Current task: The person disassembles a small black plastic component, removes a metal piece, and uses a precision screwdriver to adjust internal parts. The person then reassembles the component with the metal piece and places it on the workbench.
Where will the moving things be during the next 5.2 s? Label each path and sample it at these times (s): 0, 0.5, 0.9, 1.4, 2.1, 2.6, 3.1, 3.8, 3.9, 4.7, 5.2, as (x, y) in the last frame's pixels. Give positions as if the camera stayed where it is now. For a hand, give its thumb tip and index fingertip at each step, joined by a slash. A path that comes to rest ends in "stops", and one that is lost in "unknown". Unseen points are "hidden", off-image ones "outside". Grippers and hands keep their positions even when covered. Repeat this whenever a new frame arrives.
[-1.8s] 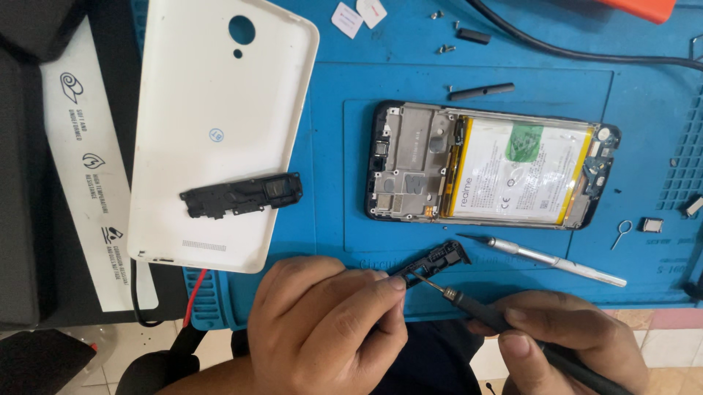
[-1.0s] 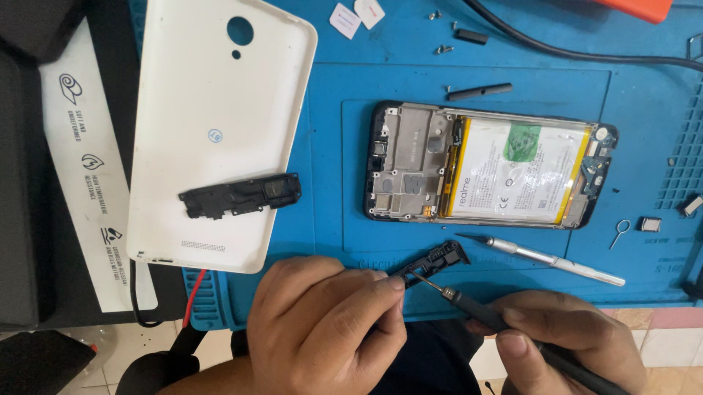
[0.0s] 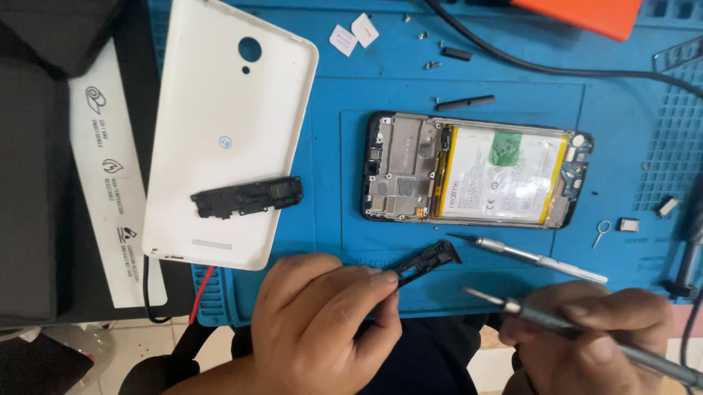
small black plastic speaker housing: (421, 264) (392, 271) (385, 266) (404, 279) (416, 270) (418, 263) stops
soldering iron: (582, 335) outside outside outside (557, 350) (531, 333) stops
left hand: (387, 288)/(389, 274) (362, 297)/(356, 273) (357, 290)/(349, 267) (375, 300)/(369, 281) (384, 295)/(381, 275) (382, 284)/(385, 262) (381, 286)/(386, 260) (379, 291)/(388, 263) stops
right hand: (594, 332)/(584, 312) outside outside unknown

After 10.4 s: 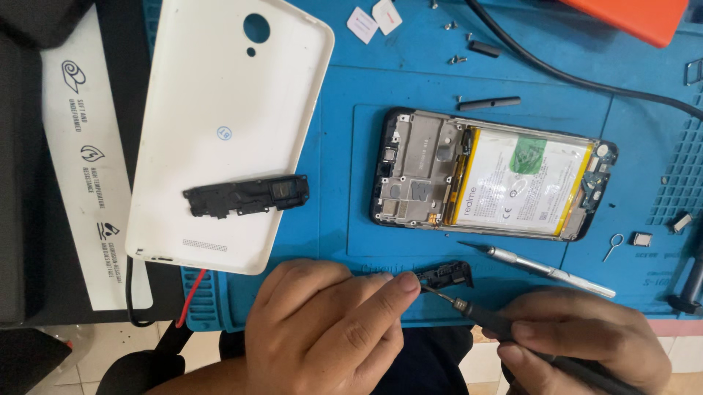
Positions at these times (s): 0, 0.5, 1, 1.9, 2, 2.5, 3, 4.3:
soldering iron: (538, 348) (535, 344) (550, 351) (536, 349) (536, 349) (536, 349) (536, 348) (588, 349)
right hand: (505, 337)/(533, 324) (497, 337)/(521, 324) (518, 340)/(545, 324) (495, 339)/(522, 332) (494, 340)/(522, 333) (495, 341)/(524, 331) (495, 341)/(525, 328) (573, 343)/(596, 321)

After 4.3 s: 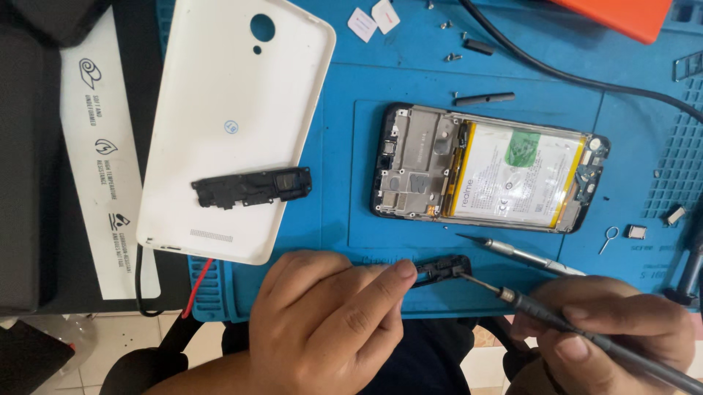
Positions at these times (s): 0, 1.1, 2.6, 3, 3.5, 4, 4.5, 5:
small black plastic speaker housing: (434, 271) (396, 269) (394, 279) (392, 285) (403, 300) (416, 307) stops
soldering iron: (582, 335) outside hidden hidden hidden hidden hidden hidden
silver precision craft knife: (532, 258) (532, 258) (532, 258) (532, 258) (532, 258) (532, 258) (532, 258) (517, 276)
left hand: (388, 282)/(407, 258) (362, 293)/(360, 252) (353, 298)/(360, 262) (353, 302)/(356, 266) (365, 311)/(367, 284) (381, 314)/(391, 287) (381, 314)/(389, 289) (375, 312)/(381, 283)
right hand: (568, 328)/(589, 307) outside outside outside (630, 276)/(638, 257) (573, 325)/(591, 313) (458, 332)/(446, 316) (535, 296)/(546, 284)

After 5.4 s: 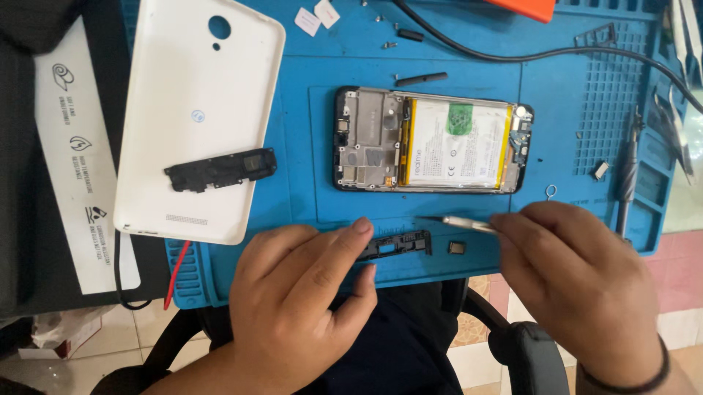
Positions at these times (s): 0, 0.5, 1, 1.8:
silver precision craft knife: (483, 227) (530, 236) (598, 249) (601, 249)
left hand: (367, 264)/(365, 217) (378, 257)/(385, 212) (376, 255)/(384, 205) (375, 256)/(383, 204)
right hand: (497, 241)/(496, 218) (482, 271)/(452, 233) (429, 245)/(429, 231) (429, 241)/(423, 230)

